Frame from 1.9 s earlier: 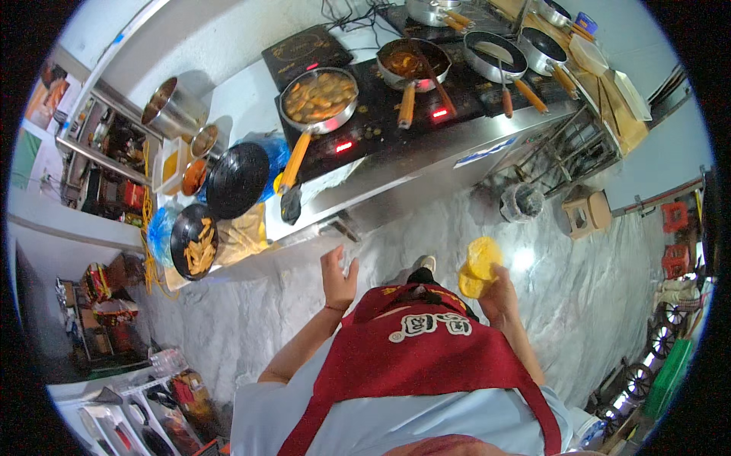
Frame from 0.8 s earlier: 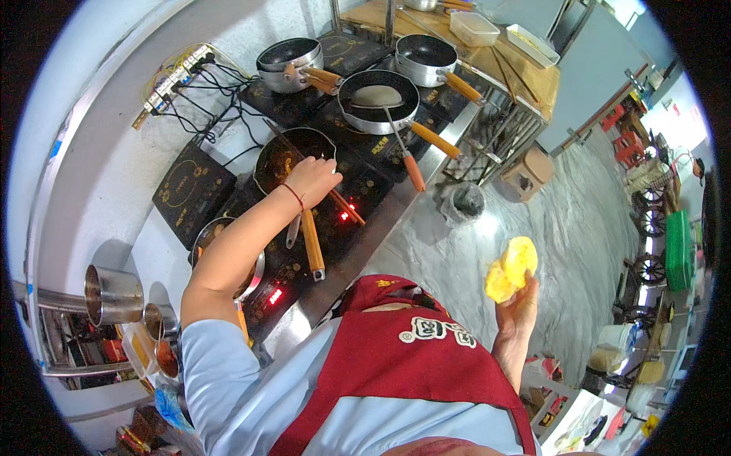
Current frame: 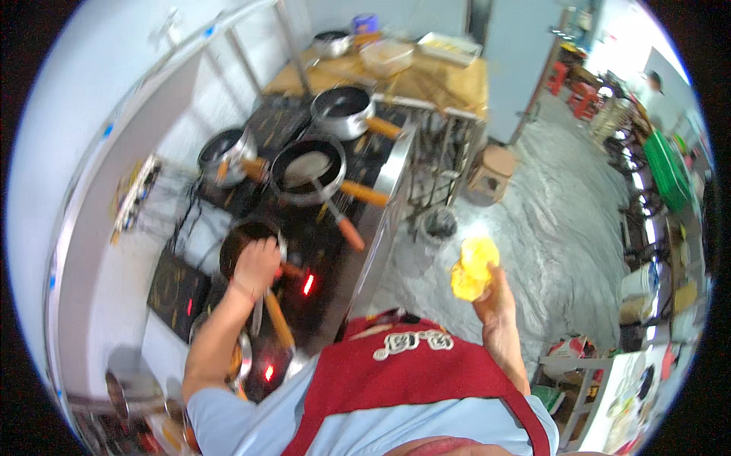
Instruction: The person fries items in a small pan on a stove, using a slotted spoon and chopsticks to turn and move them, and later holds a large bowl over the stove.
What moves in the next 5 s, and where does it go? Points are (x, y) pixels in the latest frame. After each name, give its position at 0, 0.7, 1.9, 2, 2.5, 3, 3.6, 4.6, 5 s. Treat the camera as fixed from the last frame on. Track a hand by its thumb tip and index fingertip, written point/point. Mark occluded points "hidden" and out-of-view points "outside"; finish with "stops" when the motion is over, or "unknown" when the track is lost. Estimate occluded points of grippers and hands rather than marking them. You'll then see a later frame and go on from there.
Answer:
long brown wooden chopsticks: (274, 263) (339, 151) (333, 160) (335, 162) (332, 163) stops
small metal ladle: (258, 313) hidden hidden hidden hidden (261, 282) (241, 276) (245, 269) (246, 280)
round fried egg: (480, 255) (525, 290) (526, 275) (524, 276) (524, 260) (477, 228) hidden (468, 246) (462, 249)
round browned fried egg: (467, 283) (502, 309) (506, 296) (504, 297) (509, 285) (475, 256) hidden (463, 273) (458, 276)
left hand: (274, 263)/(273, 258) (341, 148)/(336, 150) (332, 162)/(328, 159) (333, 163)/(330, 158) (358, 195)/(361, 190) (272, 301)/(258, 300) (230, 296)/(229, 294) (233, 288)/(231, 273) (213, 305)/(222, 293)
right hand: (493, 264)/(478, 255) (532, 304)/(525, 291) (532, 287)/(531, 281) (531, 286)/(529, 279) (535, 269)/(521, 258) (491, 235)/(473, 227) unknown

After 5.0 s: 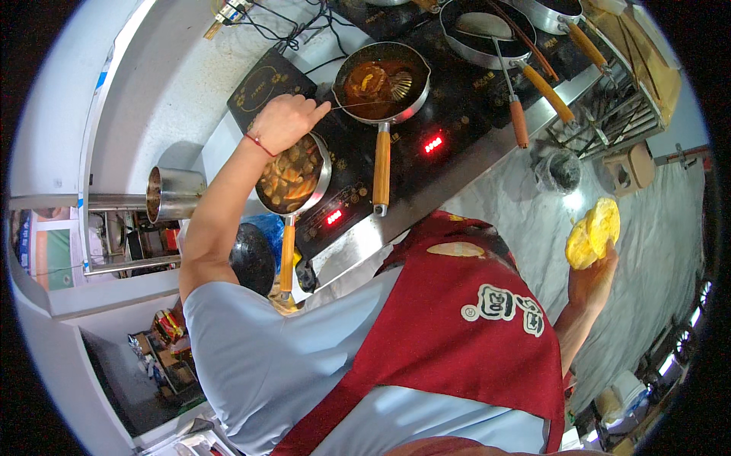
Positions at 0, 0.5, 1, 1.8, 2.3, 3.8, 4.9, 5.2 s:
small metal ladle: (363, 104) (356, 107) (363, 81) (352, 77) (382, 86) stops
round fried egg: (602, 225) (602, 230) (601, 226) (591, 215) (572, 216) (416, 73) hidden hidden
round browned fried egg: (580, 246) (578, 248) (578, 246) (562, 244) (544, 248) (487, 257) (487, 238) (496, 242)
round fried egg: hidden hidden hidden hidden hidden (498, 220) (509, 212) (516, 212)
left hand: (308, 118)/(325, 107) (296, 119)/(314, 105) (326, 98)/(327, 86) (311, 89)/(304, 96) (476, 120)/(494, 79) (433, 88)/(385, 49) (474, 248)/(467, 224) (469, 254)/(467, 240)
right hand: (612, 241)/(599, 222) (612, 246)/(599, 226) (610, 243)/(597, 222) (603, 238)/(591, 215) (588, 235)/(570, 209) (530, 222)/(496, 212) (527, 221)/(498, 206) (532, 222)/(507, 204)

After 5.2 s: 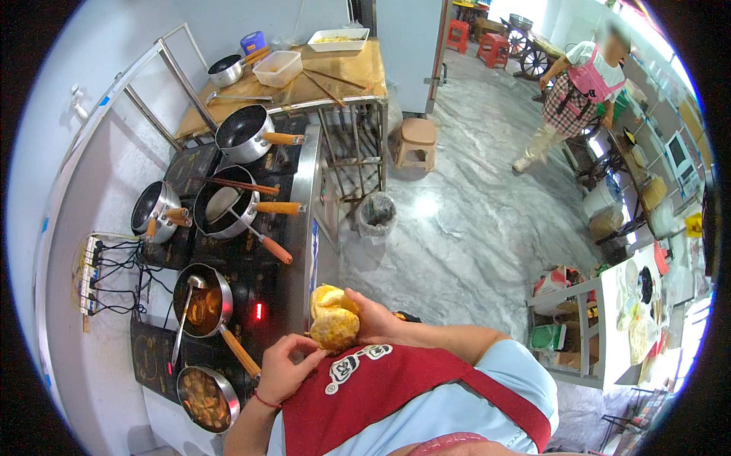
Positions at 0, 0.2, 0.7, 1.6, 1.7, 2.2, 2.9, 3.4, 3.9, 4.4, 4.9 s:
round browned fried egg: (335, 328) (333, 329) (333, 326) (203, 295) (200, 295) (210, 297) (213, 303) stops
round fried egg: (329, 299) (328, 299) (328, 298) (340, 300) (339, 300) (344, 298) (354, 295) (426, 271) (483, 215) (503, 130) (485, 86)
left hand: (320, 355)/(312, 349) (319, 354)/(310, 350) (323, 349)/(318, 340) (205, 318)/(200, 315) (200, 317)/(195, 315) (206, 308)/(202, 307) (213, 306)/(207, 304) (222, 208)/(207, 221) (339, 75)/(323, 72) outside outside
right hand: (344, 291)/(319, 301) (344, 291)/(318, 302) (347, 287)/(319, 299) (353, 280)/(329, 290) (352, 280)/(328, 290) (358, 281)/(334, 289) (368, 276)/(343, 286) (446, 258)/(421, 259) (500, 208)/(481, 204) (517, 128)/(503, 124) (498, 83)/(485, 81)

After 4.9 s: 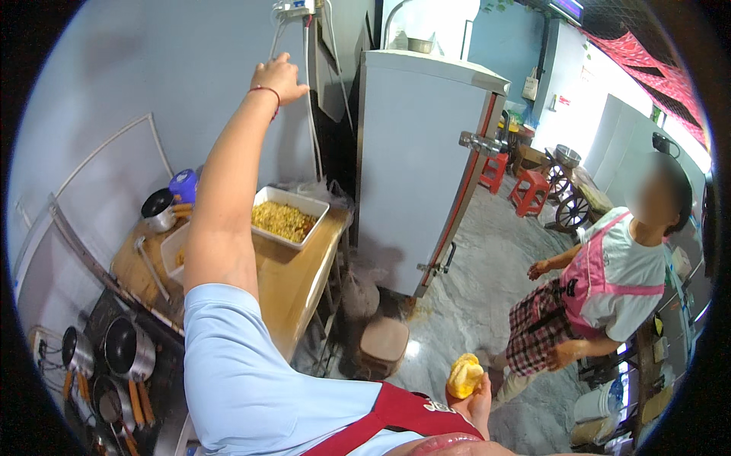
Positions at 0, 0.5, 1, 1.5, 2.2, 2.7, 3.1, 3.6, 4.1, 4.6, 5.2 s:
round fried egg: (465, 376) (468, 324) (459, 311) (458, 312) (466, 326) (457, 373) (388, 428) outside hidden hidden (107, 454)
left hand: (305, 87)/(291, 83) (319, 26)/(306, 19) (315, 25)/(302, 18) (319, 33)/(304, 21) (444, 207)/(447, 192) (453, 396)/(474, 351) (395, 454)/(396, 423) outside unknown
right hand: (490, 374)/(471, 364) (489, 322)/(474, 312) (479, 309)/(464, 297) (478, 313)/(463, 300) (488, 327)/(474, 314) (472, 363)/(451, 356) (404, 409)/(378, 411) outside outside outside unknown

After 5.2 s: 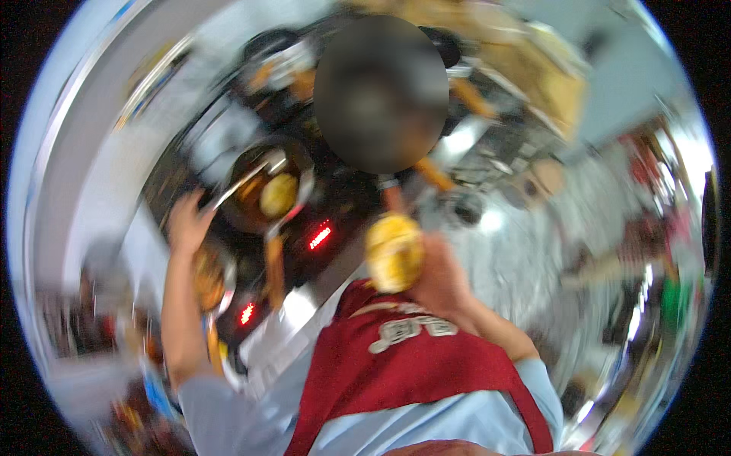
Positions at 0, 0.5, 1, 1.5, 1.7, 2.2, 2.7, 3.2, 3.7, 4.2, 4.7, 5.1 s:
round fried egg: (394, 252) (382, 239) (392, 238) (407, 245) (411, 253) (384, 255) (268, 196) (262, 206) stops
round fried egg: hidden hidden hidden hidden hidden hidden (358, 223) (300, 179) (284, 179) stops
left hand: (211, 207)/(199, 190) (263, 201)/(259, 169) (378, 288)/(396, 236) (402, 289)/(433, 245) (409, 295)/(440, 247) (383, 298)/(406, 254) (271, 205)/(257, 162) (223, 210)/(216, 207) (209, 209)/(202, 211) (207, 218)/(199, 225) (207, 219)/(202, 227) (209, 234)/(204, 243)
right hand: (436, 232)/(394, 231) (423, 218)/(403, 195) (436, 218)/(405, 199) (444, 221)/(404, 206) (455, 228)/(402, 221) (403, 229)/(370, 227) (372, 218)/(359, 202) (303, 177)/(301, 166) (293, 176)/(287, 162) (490, 250)/(489, 242) (465, 152)/(464, 152) (442, 125)/(453, 125)

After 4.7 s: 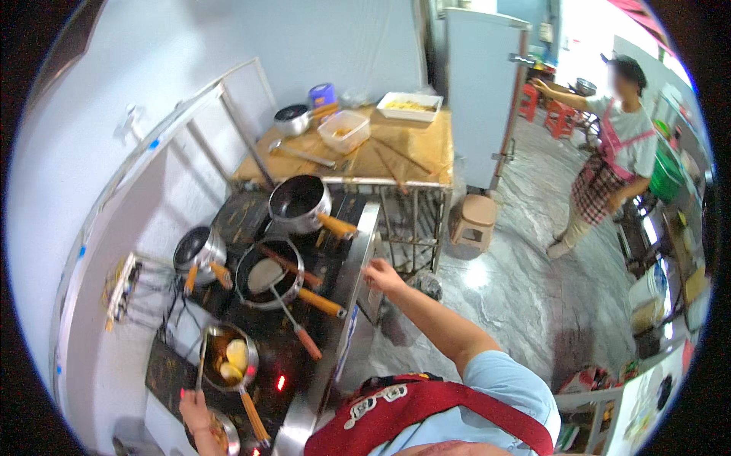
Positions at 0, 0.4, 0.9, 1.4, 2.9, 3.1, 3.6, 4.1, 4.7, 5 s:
long brown wooden chopsticks: (290, 266) (290, 266) (280, 253) (262, 231) (253, 228) (245, 270) (232, 289) (249, 279) (227, 301) (214, 318)
right hand: (365, 268)/(372, 266) (334, 260)/(351, 250) (322, 257)/(320, 253) (316, 206)/(315, 204) (279, 168)/(280, 179) (259, 218)/(262, 229) (232, 249)/(238, 259) (252, 253)/(254, 264) (227, 269)/(231, 277) (214, 280)/(218, 287)

